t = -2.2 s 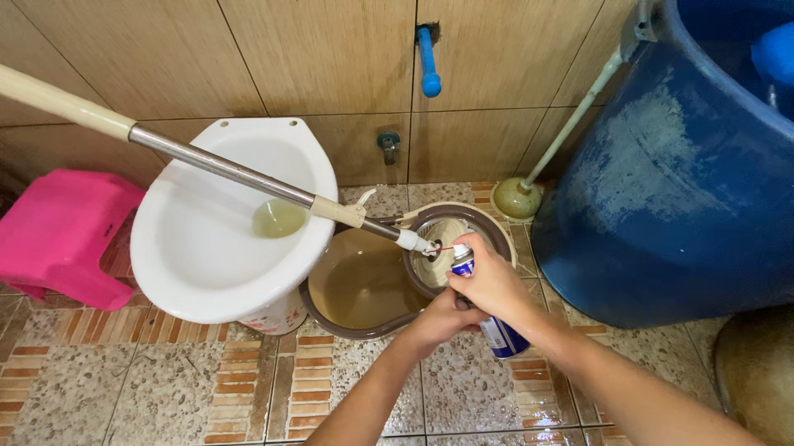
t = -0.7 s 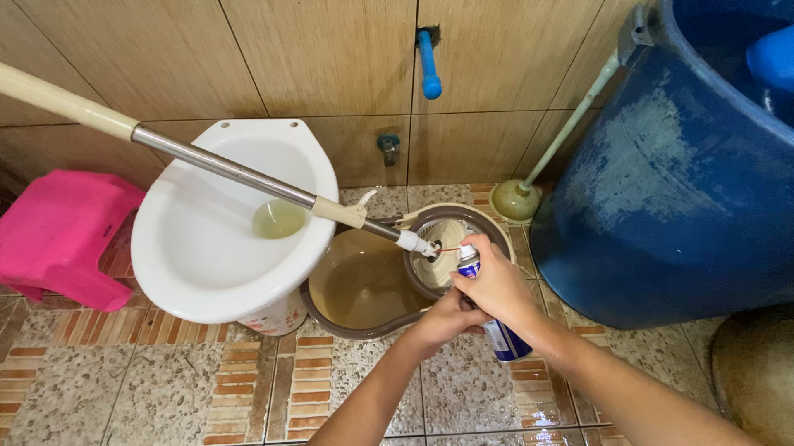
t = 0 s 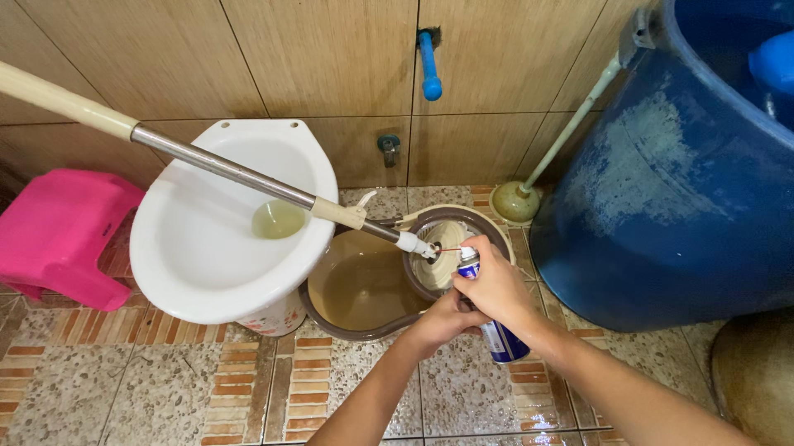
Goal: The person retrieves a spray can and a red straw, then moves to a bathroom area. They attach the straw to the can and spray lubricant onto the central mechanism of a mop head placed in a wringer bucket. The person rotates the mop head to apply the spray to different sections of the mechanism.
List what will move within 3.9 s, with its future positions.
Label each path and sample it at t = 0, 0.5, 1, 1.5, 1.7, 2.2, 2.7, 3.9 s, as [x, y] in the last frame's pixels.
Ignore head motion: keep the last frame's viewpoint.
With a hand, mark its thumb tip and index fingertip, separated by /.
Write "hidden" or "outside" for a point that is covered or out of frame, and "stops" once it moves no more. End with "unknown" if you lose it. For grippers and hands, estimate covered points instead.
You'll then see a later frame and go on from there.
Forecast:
blue spray can: [490, 307] [491, 308] [490, 304] [492, 302] [491, 302] [493, 299] [493, 301] [500, 293]
thin red straw: [448, 250] [449, 250] [448, 251] [450, 248] [450, 248] [450, 246] [451, 246] [417, 190]
left hand: [490, 316]/[489, 293] [491, 317]/[486, 292] [491, 311]/[489, 294] [491, 308]/[491, 289] [491, 308]/[490, 289] [492, 307]/[492, 289] [493, 307]/[492, 289] [422, 198]/[443, 191]
right hand: [456, 276]/[468, 245] [456, 278]/[471, 247] [454, 272]/[466, 241] [454, 276]/[465, 242] [453, 275]/[466, 241] [455, 271]/[468, 239] [454, 272]/[470, 241] [483, 293]/[476, 217]

